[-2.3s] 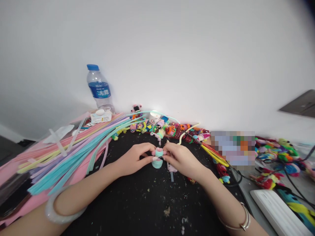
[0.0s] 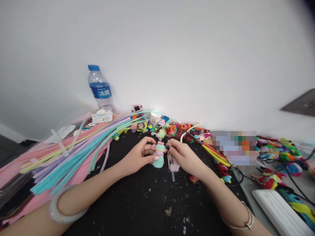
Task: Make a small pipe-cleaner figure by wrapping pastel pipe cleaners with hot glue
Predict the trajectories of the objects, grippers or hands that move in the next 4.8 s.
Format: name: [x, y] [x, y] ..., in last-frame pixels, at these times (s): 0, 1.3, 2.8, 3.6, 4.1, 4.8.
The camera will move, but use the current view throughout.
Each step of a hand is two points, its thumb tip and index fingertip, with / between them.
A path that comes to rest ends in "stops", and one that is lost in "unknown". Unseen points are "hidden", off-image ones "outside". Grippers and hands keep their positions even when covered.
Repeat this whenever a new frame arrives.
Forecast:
pink hot glue gun: [173, 166] [173, 166] [173, 160] [191, 166] stops
right hand: [169, 148]/[170, 154] [172, 150]/[168, 152] [187, 167]/[181, 150] [180, 170]/[179, 168] [181, 169]/[183, 172] [181, 170]/[187, 175]

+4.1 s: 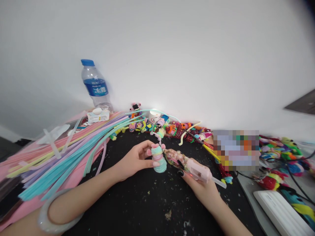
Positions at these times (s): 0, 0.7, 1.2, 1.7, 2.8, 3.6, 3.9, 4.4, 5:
mint and pink pipe-cleaner figure: [158, 159] [158, 158] [158, 157] [157, 155] [159, 156] [158, 156] [158, 156] [158, 155] [154, 149]
pink hot glue gun: [192, 168] [192, 169] [191, 169] [192, 168] [186, 171] [184, 171] [184, 170] [184, 172] [187, 161]
left hand: [160, 165]/[156, 152] [160, 165]/[156, 152] [160, 164]/[156, 151] [159, 161]/[157, 147] [159, 160]/[157, 151] [157, 160]/[157, 152] [156, 160]/[157, 151] [156, 159]/[158, 154] [156, 149]/[149, 147]
right hand: [181, 171]/[184, 174] [182, 172]/[187, 178] [182, 172]/[187, 177] [184, 172]/[188, 176] [180, 175]/[184, 181] [178, 174]/[185, 183] [179, 176]/[183, 182] [177, 175]/[180, 180] [186, 169]/[184, 158]

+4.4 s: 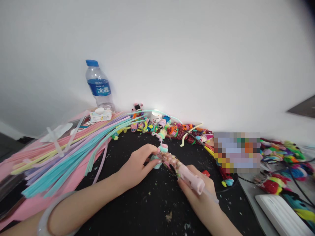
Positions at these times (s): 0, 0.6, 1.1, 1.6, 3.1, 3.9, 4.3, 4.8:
mint and pink pipe-cleaner figure: [160, 155] [156, 150] [159, 151] [155, 149] [154, 151] stops
pink hot glue gun: [185, 173] [188, 163] [173, 170] stops
left hand: [158, 159]/[160, 155] [157, 150]/[151, 148] [158, 153]/[153, 150] [154, 151]/[151, 146] [150, 145]/[154, 147] [149, 145]/[155, 148] [150, 146]/[154, 149] [149, 145]/[153, 149]
right hand: [179, 176]/[181, 182] [187, 170]/[186, 160] [187, 172]/[183, 159] [169, 142]/[163, 142] [168, 145]/[166, 150] [167, 146]/[164, 153] stops

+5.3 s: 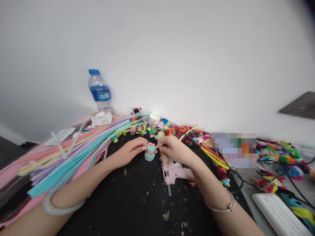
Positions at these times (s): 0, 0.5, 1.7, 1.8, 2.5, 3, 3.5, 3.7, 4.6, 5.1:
mint and pink pipe-cleaner figure: [150, 152] [150, 152] [150, 152] [150, 152] [150, 151] [150, 152] [150, 151] [150, 150] [150, 143] [150, 143]
left hand: [147, 147]/[150, 150] [147, 147]/[151, 149] [147, 147]/[151, 149] [147, 147]/[151, 149] [145, 144]/[148, 148] [146, 145]/[147, 150] [148, 149]/[145, 150] [149, 158]/[145, 150] [149, 149]/[145, 142] [144, 143]/[138, 145]
right hand: [163, 149]/[159, 153] [163, 149]/[159, 153] [163, 149]/[158, 153] [163, 149]/[158, 153] [161, 146]/[157, 149] [160, 146]/[155, 149] [160, 146]/[156, 149] [161, 147]/[157, 149] [175, 134]/[165, 131] [181, 132]/[181, 138]

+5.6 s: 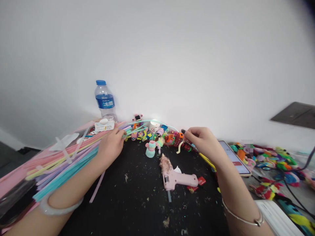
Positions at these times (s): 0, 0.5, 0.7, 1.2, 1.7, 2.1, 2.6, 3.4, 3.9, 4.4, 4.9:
mint green pipe cleaner: [129, 133] [130, 134] [136, 154] [150, 163] [149, 184] [159, 183] [157, 173] [143, 157] [143, 157] [139, 162] [139, 166]
pale pink pipe cleaner: hidden hidden hidden hidden hidden hidden hidden hidden hidden [86, 152] [94, 158]
left hand: [123, 137]/[126, 135] [132, 136]/[132, 136] [141, 145]/[141, 146] [152, 165]/[152, 165] [159, 171]/[154, 173] [157, 172]/[161, 175] [136, 138]/[138, 140] [119, 133]/[124, 132] [120, 131]/[126, 126] [123, 131]/[127, 129] [140, 147]/[137, 150]
right hand: [185, 134]/[186, 143] [187, 133]/[191, 143] [184, 134]/[184, 140] [167, 149]/[157, 145] [163, 157]/[151, 155] [162, 154]/[155, 156] [168, 140]/[163, 135] [165, 143]/[157, 132] [166, 143]/[157, 133] [157, 150]/[150, 136] [149, 158]/[143, 143]

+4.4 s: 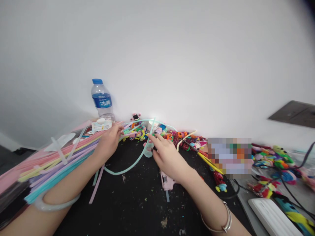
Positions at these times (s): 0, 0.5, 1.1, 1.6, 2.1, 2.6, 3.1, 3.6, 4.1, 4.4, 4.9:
mint green pipe cleaner: [136, 163] [136, 166] [125, 177] [125, 149] [125, 127] [119, 158] stops
pale pink pipe cleaner: [83, 152] [90, 159] [94, 162] [136, 144] [201, 190] [191, 210] [235, 192] [233, 208] [202, 229] [215, 222] [234, 202]
left hand: [121, 131]/[124, 129] [138, 146]/[135, 150] [142, 157]/[140, 160] unknown
right hand: [155, 150]/[148, 135] [146, 158]/[141, 143] [146, 150]/[143, 152] [192, 120]/[192, 127] [167, 138]/[168, 135] [164, 167]/[162, 159] [172, 175]/[172, 185] [168, 182]/[171, 200] [162, 186]/[160, 197] [166, 184]/[168, 198] [162, 186]/[165, 207]

